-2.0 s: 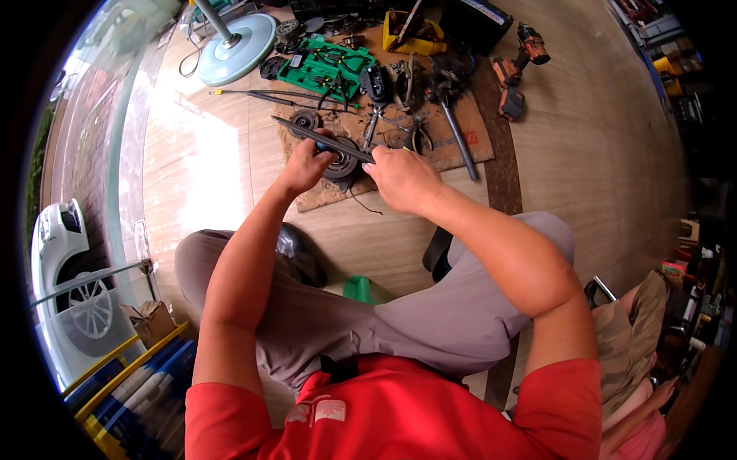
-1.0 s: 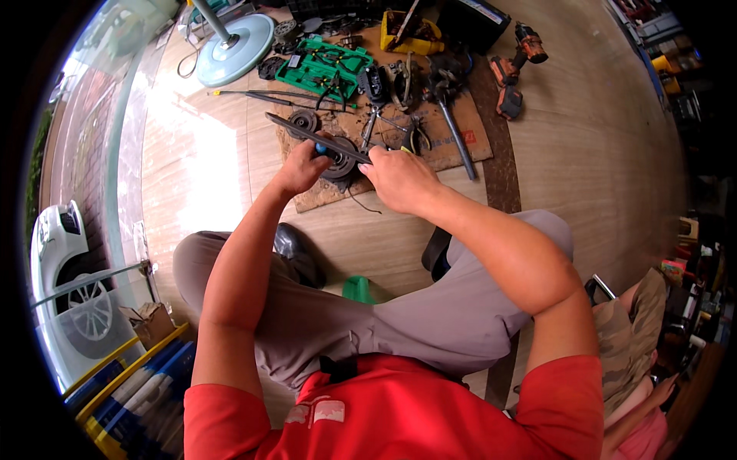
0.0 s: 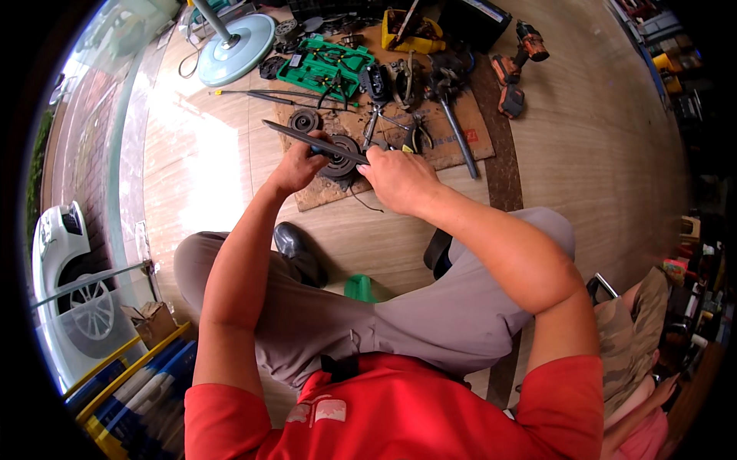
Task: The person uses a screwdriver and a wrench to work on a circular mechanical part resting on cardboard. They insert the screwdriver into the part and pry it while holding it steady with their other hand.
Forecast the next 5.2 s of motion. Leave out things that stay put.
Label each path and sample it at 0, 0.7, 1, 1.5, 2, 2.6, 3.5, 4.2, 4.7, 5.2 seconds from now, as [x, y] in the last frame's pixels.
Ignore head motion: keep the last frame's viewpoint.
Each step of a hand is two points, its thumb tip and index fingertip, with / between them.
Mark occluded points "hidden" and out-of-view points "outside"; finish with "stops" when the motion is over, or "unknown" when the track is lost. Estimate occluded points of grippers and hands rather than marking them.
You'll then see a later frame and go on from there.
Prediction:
blue-handled screwdriver: [316, 149] [312, 147] [307, 142] [306, 142] [306, 137] [307, 142] [306, 137] [307, 142] [308, 141] [308, 136]
left hand: [323, 159]/[330, 146] [319, 159]/[325, 144] [317, 151]/[314, 139] [322, 145]/[317, 139] [319, 147]/[317, 138] [320, 148]/[316, 140] [320, 143]/[314, 135] stops

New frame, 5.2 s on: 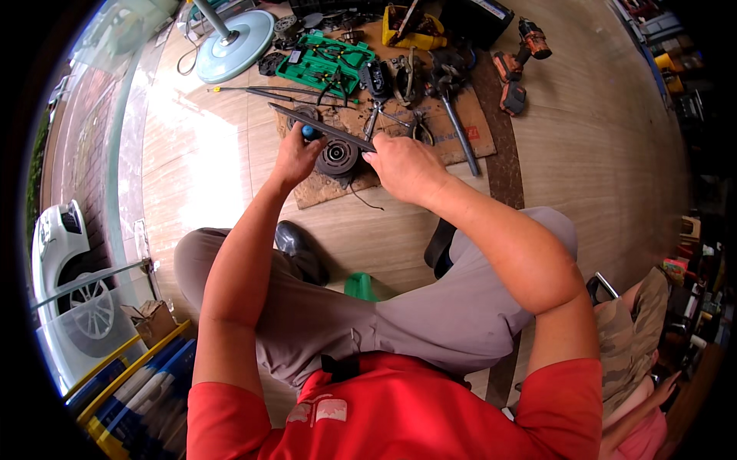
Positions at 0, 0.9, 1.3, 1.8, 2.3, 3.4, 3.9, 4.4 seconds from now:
blue-handled screwdriver: [307, 133] [311, 133] [311, 131] [313, 131] [316, 131] [322, 123] stops
left hand: [322, 140]/[315, 130] [323, 139]/[317, 129] [322, 139]/[316, 126] [324, 139]/[317, 127] [328, 135]/[326, 127] [332, 136]/[330, 121] stops

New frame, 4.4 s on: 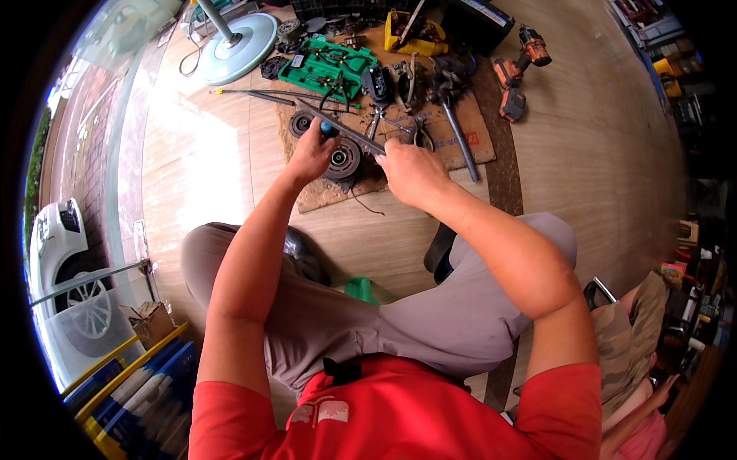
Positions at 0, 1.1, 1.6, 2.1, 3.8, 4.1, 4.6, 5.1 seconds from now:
long dark metal file: [342, 129] [339, 124] [331, 119] [338, 127] [336, 119] [330, 121] [321, 120] [332, 136]
blue-handled screwdriver: [326, 130] [325, 130] [328, 131] [328, 132] [326, 137] [323, 144] stops
left hand: [337, 138]/[331, 127] [338, 137]/[331, 128] [342, 137]/[331, 127] [341, 137]/[330, 128] [338, 148]/[333, 136] [334, 154]/[331, 137] stops

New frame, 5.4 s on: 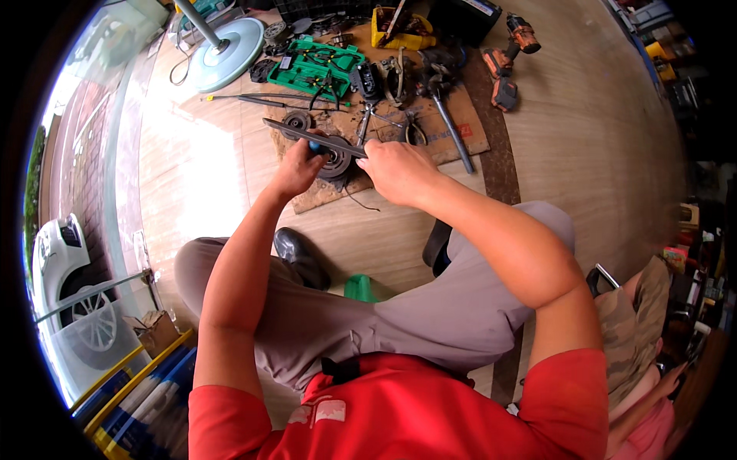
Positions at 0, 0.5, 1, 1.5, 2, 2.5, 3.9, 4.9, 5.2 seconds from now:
blue-handled screwdriver: [314, 147] [313, 147] [313, 148] [308, 146] [310, 147] [310, 148] [303, 151] [297, 140] [298, 138]
left hand: [325, 155]/[323, 138] [319, 161]/[323, 142] [320, 161]/[325, 143] [315, 157]/[319, 139] [317, 159]/[320, 140] [316, 161]/[320, 143] [315, 160]/[317, 145] [315, 147]/[301, 134] [316, 142]/[303, 131]

